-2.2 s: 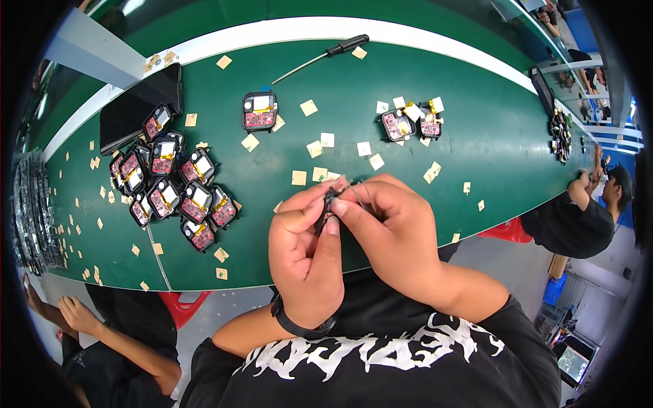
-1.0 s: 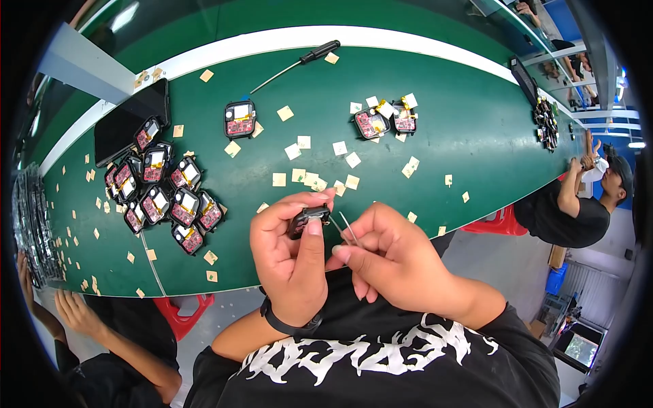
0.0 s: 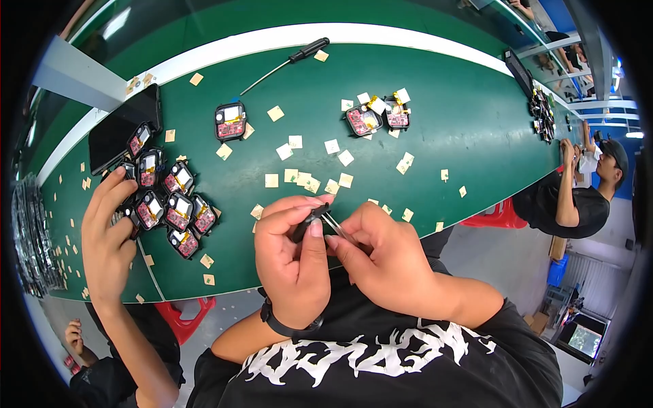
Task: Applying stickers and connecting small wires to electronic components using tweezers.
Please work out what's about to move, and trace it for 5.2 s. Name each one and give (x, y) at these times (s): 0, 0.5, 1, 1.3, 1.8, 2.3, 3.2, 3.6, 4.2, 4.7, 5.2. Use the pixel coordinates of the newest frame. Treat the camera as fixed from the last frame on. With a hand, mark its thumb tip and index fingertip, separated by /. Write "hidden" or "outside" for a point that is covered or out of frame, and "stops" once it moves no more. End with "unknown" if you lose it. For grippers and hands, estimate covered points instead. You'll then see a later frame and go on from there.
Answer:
metal tweezers: (340, 230) (341, 229) (351, 226) (344, 232) (341, 231) (366, 212) (380, 212) (382, 192) (385, 161) (368, 184) hidden
black casing with red circuit board: (309, 219) (306, 222) (320, 217) (323, 220) (324, 221) (328, 228) (347, 221) (354, 222) (232, 259) (142, 252) (149, 274)
black casing with red circuit board: (363, 120) (363, 120) (363, 120) (363, 120) (363, 120) (363, 120) (363, 120) (363, 120) (363, 120) (357, 172) (318, 236)
left hand: (321, 226)/(307, 210) (312, 223)/(295, 210) (324, 220)/(310, 201) (320, 223)/(308, 207) (314, 220)/(297, 197) (319, 222)/(304, 200) (342, 230)/(337, 195) (334, 239)/(341, 192) (233, 256)/(221, 232) (138, 254)/(129, 249) (304, 237)/(306, 200)
right hand: (338, 245)/(351, 238) (339, 246)/(352, 238) (351, 240)/(365, 233) (342, 242)/(357, 236) (344, 246)/(352, 231) (349, 228)/(357, 217) (357, 221)/(363, 226) (370, 218)/(373, 217) (397, 150)/(386, 116) (369, 185)/(352, 158) (347, 249)/(341, 229)

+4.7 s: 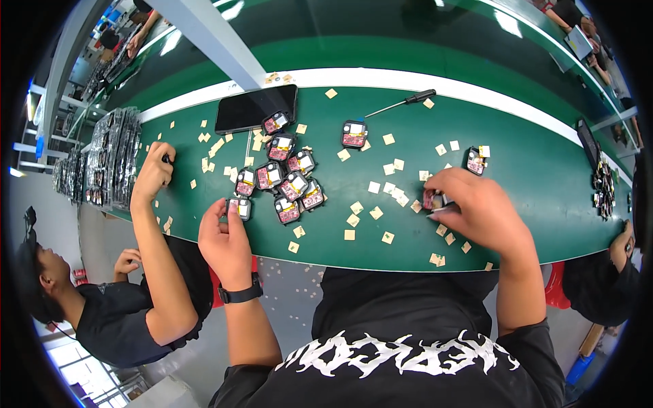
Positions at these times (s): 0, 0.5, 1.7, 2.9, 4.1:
metal tweezers: (441, 210) hidden (405, 233) (417, 225) (425, 206)
black casing with red circuit board: (239, 208) (268, 211) hidden hidden hidden
black casing with red circuit board: (436, 198) (397, 234) (389, 221) stops
left hand: (230, 210)/(223, 203) (384, 234)/(393, 209) (383, 227)/(382, 207) (385, 228)/(384, 210) (393, 234)/(394, 209)
right hand: (441, 212)/(434, 187) (413, 250)/(415, 231) (400, 239)/(399, 248) (408, 240)/(408, 230) (399, 223)/(405, 224)

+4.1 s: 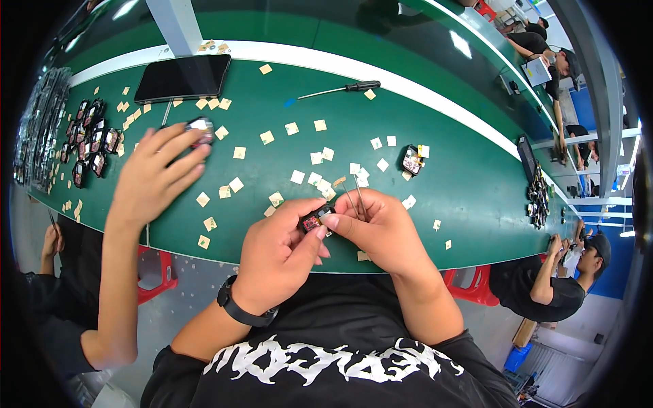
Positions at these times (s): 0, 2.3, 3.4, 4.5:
metal tweezers: (357, 202) (347, 239) (338, 247) (337, 251)
black casing with red circuit board: (318, 218) (326, 224) (326, 226) (329, 232)
left hand: (319, 231)/(322, 203) (309, 226)/(329, 207) (309, 225)/(327, 213) (311, 231)/(329, 218)
right hand: (327, 219)/(333, 220) (378, 244)/(375, 234) (367, 251)/(365, 242) (366, 257)/(364, 249)

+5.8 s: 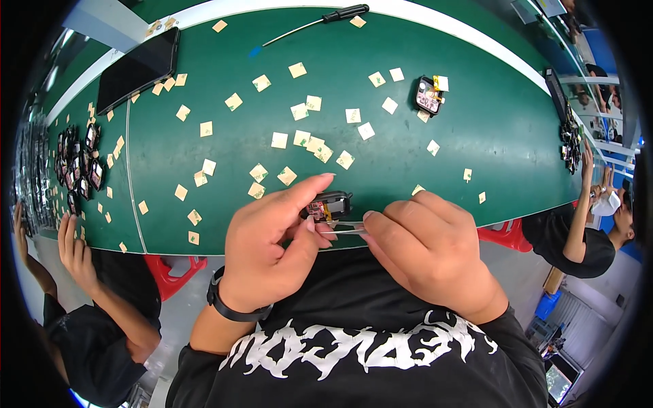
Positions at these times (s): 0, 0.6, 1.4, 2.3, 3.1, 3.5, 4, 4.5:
metal tweezers: (349, 227) (436, 117) hidden (363, 185) (365, 184) (359, 195) (391, 174) (386, 185)
black casing with red circuit board: (326, 206) (155, 191) (116, 182) stops
black casing with red circuit board: (430, 96) (428, 105) (383, 172) (328, 186) stops
left hand: (303, 220)/(325, 178) (155, 201)/(150, 189) (334, 190)/(349, 162) (324, 193)/(327, 159) (324, 197)/(332, 167) (324, 202)/(335, 172) (322, 196)/(330, 174) (330, 200)/(332, 178)
right hand: (383, 234)/(378, 220) (418, 123)/(433, 86) (368, 199)/(386, 154) (380, 195)/(389, 187) (390, 197)/(383, 178) (385, 207)/(374, 185) (362, 197)/(360, 186) (360, 215)/(356, 194)

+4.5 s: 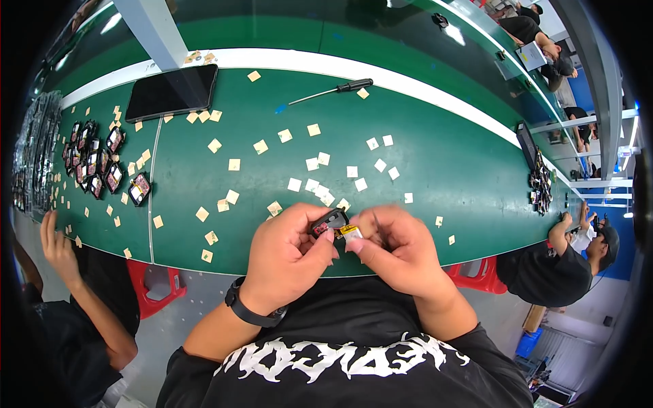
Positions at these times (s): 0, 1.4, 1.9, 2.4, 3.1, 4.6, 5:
metal tweezers: (375, 224) (370, 213) (366, 198) (364, 205) (364, 209) hidden hidden
left hand: (330, 235)/(332, 218) (329, 233)/(336, 220) (328, 236)/(335, 223) (326, 234)/(333, 216) (325, 247)/(333, 213) (290, 246)/(278, 249) (302, 242)/(287, 253)
right hand: (354, 247)/(353, 230) (344, 226)/(348, 230) (336, 222)/(345, 222) (336, 224)/(342, 228) (340, 229)/(340, 227) (513, 181)/(532, 178) (514, 171)/(523, 176)

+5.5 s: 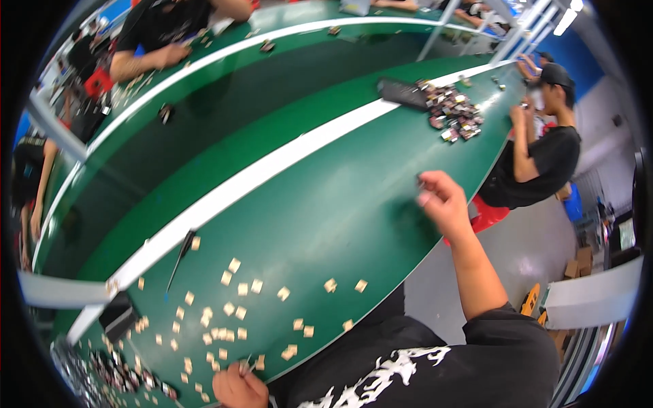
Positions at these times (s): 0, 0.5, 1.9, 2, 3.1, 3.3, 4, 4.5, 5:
metal tweezers: (248, 364) (241, 367) (285, 336) (285, 334) (285, 315) (288, 324) (282, 316) (276, 309) (292, 324)
black casing with red circuit board: (423, 190) (276, 338) (258, 334) (260, 334) (256, 336) (254, 337) (254, 334) (252, 339) (252, 345)
left hand: (240, 367)/(236, 365) (252, 368)/(257, 371) (262, 338)/(251, 326) (264, 338)/(253, 326) (256, 337)/(248, 331) (256, 338)/(246, 333) (260, 341)/(251, 330) (256, 348)/(243, 338) (258, 350)/(243, 338)
right hand: (417, 196)/(416, 179) (301, 347)/(268, 330) (297, 342)/(299, 335) (297, 340)/(299, 334) (272, 330)/(273, 324) (275, 336)/(276, 330) (263, 331)/(265, 326) (261, 333)/(267, 321) (285, 307)/(303, 320)

